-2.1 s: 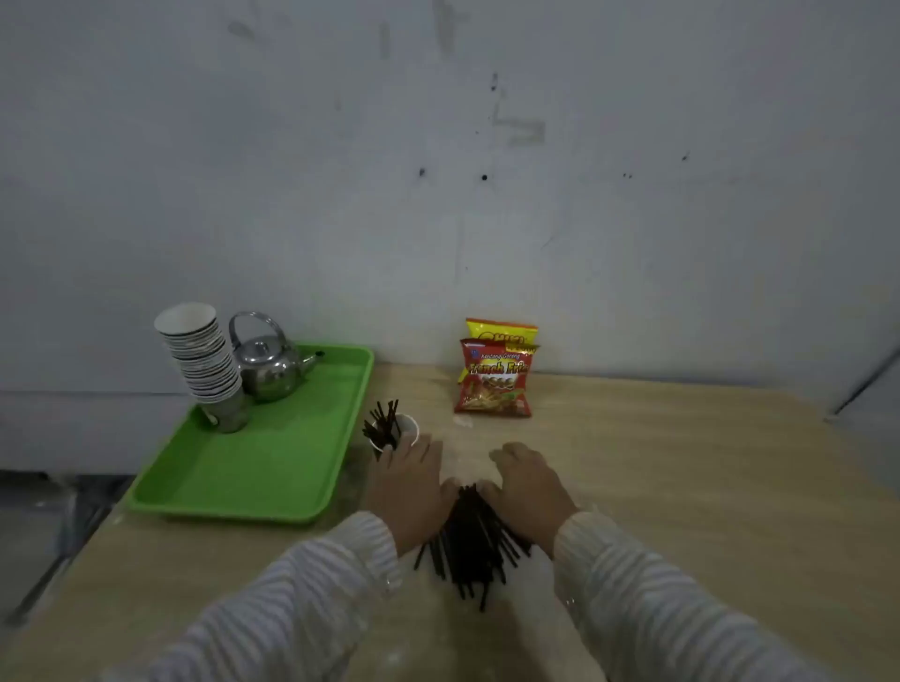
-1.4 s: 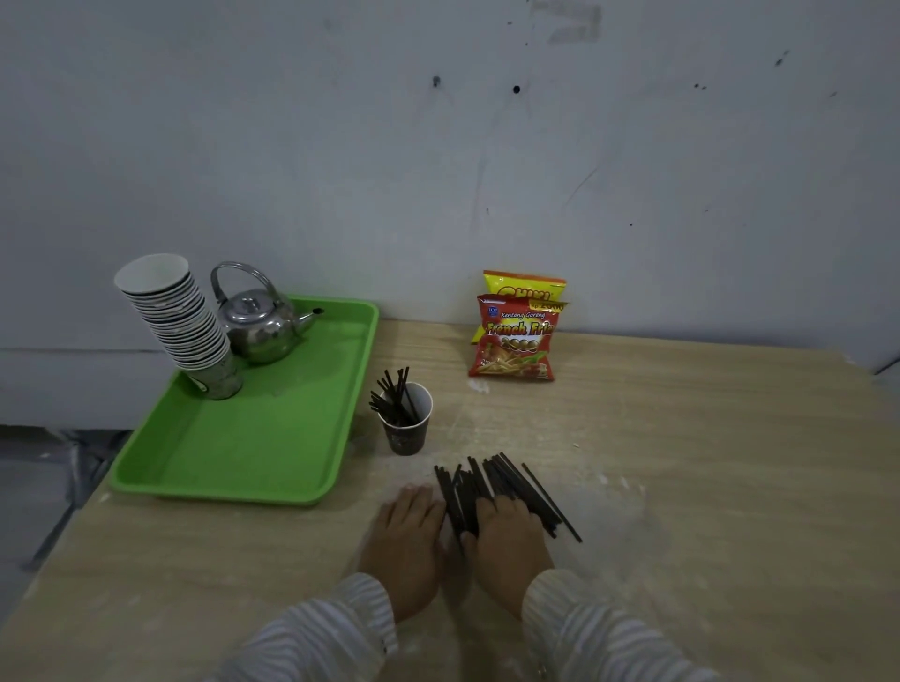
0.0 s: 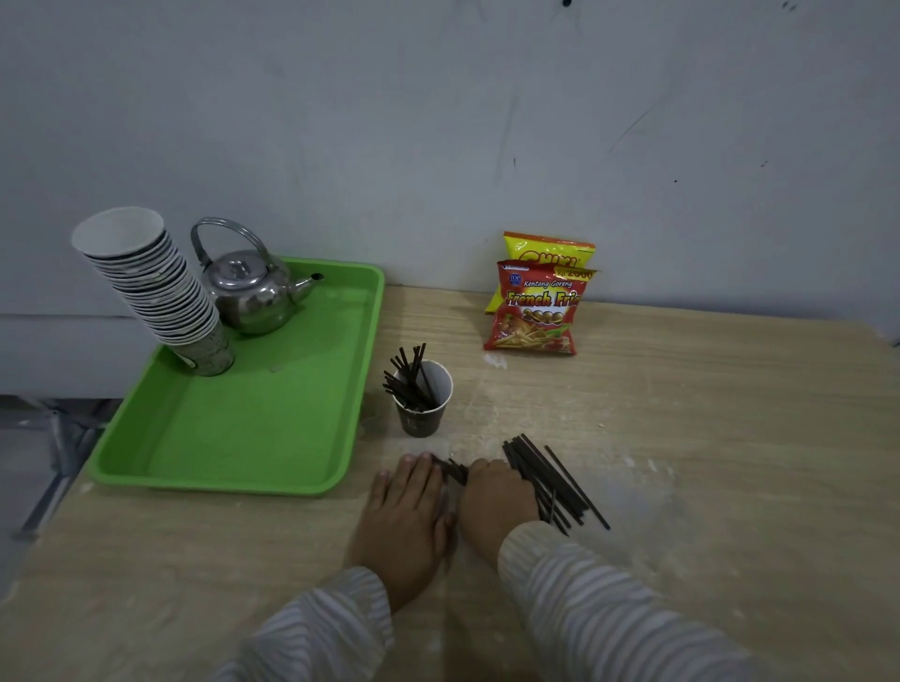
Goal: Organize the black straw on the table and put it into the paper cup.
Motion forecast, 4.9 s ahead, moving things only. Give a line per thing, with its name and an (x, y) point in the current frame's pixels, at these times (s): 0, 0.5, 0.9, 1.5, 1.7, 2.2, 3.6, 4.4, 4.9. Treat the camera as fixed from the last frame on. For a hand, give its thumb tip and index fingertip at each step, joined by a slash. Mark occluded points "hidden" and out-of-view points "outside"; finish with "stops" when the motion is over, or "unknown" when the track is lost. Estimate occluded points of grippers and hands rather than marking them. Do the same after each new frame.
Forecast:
bunch of black straws: (461, 474) (460, 475) (462, 474) (456, 478) (457, 478) (483, 466) (506, 465) (482, 439) (484, 340)
left hand: (441, 523)/(431, 487) (444, 524)/(433, 487) (442, 521)/(432, 486) (441, 525)/(429, 495) (441, 524)/(430, 491) (442, 524)/(433, 486) (449, 506)/(444, 467) (438, 441)/(463, 445) (398, 397)/(395, 372)
right hand: (478, 478)/(483, 471) (479, 478)/(480, 474) (478, 479)/(475, 474) (468, 476)/(469, 479) (470, 477)/(467, 481) (495, 473)/(489, 475) (479, 445)/(472, 444) (469, 414)/(451, 428) (472, 323)/(472, 342)

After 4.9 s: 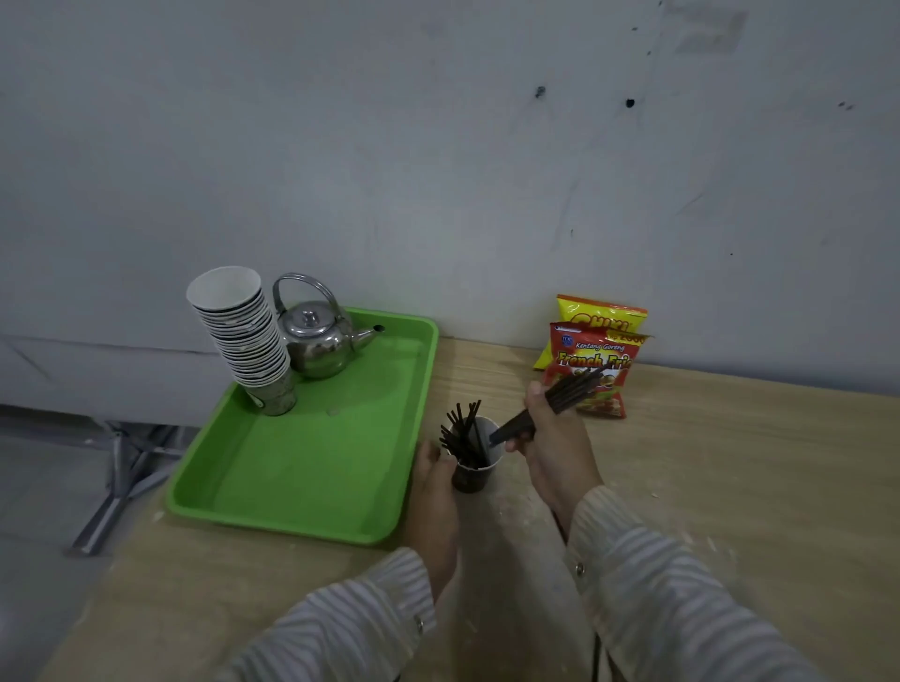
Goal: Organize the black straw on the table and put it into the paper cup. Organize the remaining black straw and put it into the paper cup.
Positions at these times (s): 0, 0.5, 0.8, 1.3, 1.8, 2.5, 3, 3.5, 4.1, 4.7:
bunch of black straws: (546, 405) (504, 417) (484, 436) hidden hidden hidden hidden hidden hidden hidden
bunch of black straws: (618, 560) (618, 560) (618, 560) (618, 560) (618, 560) (637, 584) (627, 567) (615, 560) (588, 553) (581, 551)
left hand: (453, 452)/(450, 426) (448, 449)/(470, 429) (446, 451)/(462, 437) (446, 447)/(457, 433) (453, 470)/(453, 439) (544, 582)/(524, 529) (549, 589)/(525, 537) (550, 585)/(525, 539) (549, 594)/(524, 561) (550, 599)/(521, 567)
right hand: (529, 385)/(529, 403) (475, 416)/(485, 417) (475, 425)/(481, 423) (496, 411)/(482, 423) (547, 421)/(531, 419) (594, 628)/(610, 649) (606, 590)/(607, 587) (586, 558)/(593, 536) (584, 551)/(581, 541) (575, 550)/(571, 542)

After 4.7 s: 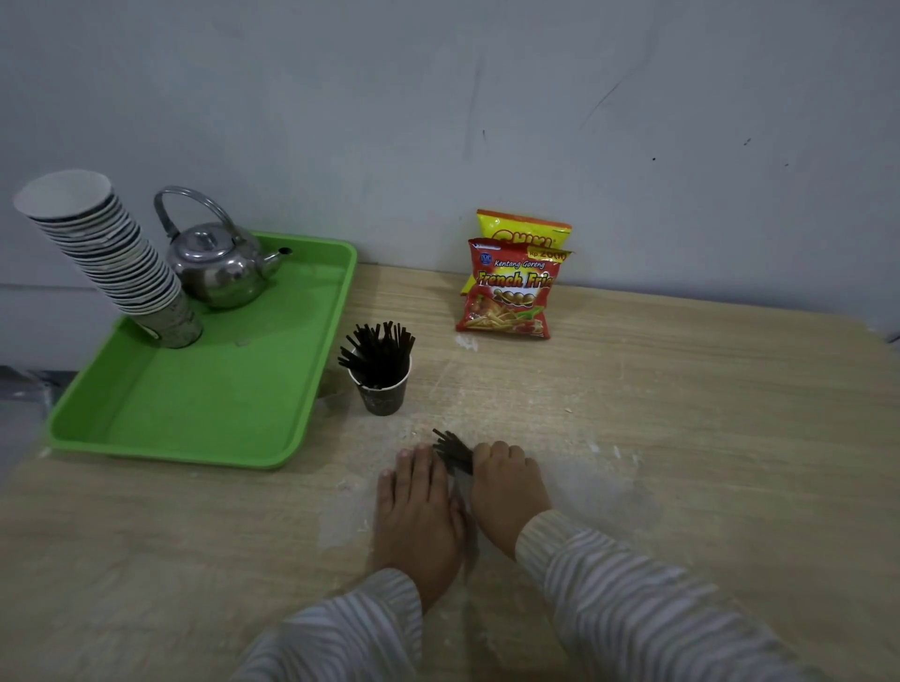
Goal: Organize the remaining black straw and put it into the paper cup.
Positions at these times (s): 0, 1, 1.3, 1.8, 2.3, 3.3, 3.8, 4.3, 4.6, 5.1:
bunch of black straws: (465, 458) (465, 460) (479, 449) (537, 427) (479, 428) (403, 347) (375, 348) hidden hidden hidden
left hand: (451, 507)/(432, 482) (449, 506)/(432, 477) (451, 500)/(435, 467) (450, 439)/(447, 426) (424, 421)/(447, 420) (369, 366)/(355, 327) (363, 359)/(360, 328) (361, 362)/(349, 321) (363, 365)/(344, 319) (335, 329)/(346, 310)
right hand: (482, 462)/(482, 457) (481, 462)/(480, 463) (493, 458)/(489, 451) (521, 410)/(525, 412) (464, 397)/(440, 418) (379, 341)/(395, 344) (366, 352)/(383, 355) (385, 343)/(380, 354) (376, 342)/(373, 335) (412, 346)/(406, 330)

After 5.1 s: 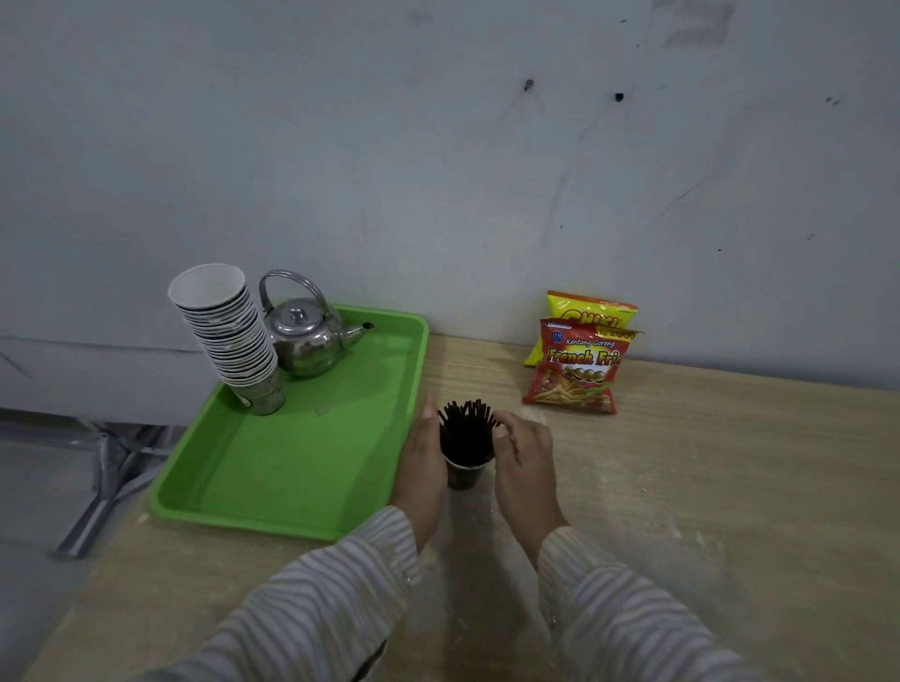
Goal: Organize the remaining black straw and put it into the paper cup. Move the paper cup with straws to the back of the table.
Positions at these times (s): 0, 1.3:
dark paper cup: (465, 460) (460, 363)
left hand: (429, 408)/(434, 387) (436, 333)/(462, 338)
right hand: (501, 426)/(493, 408) (479, 326)/(460, 330)

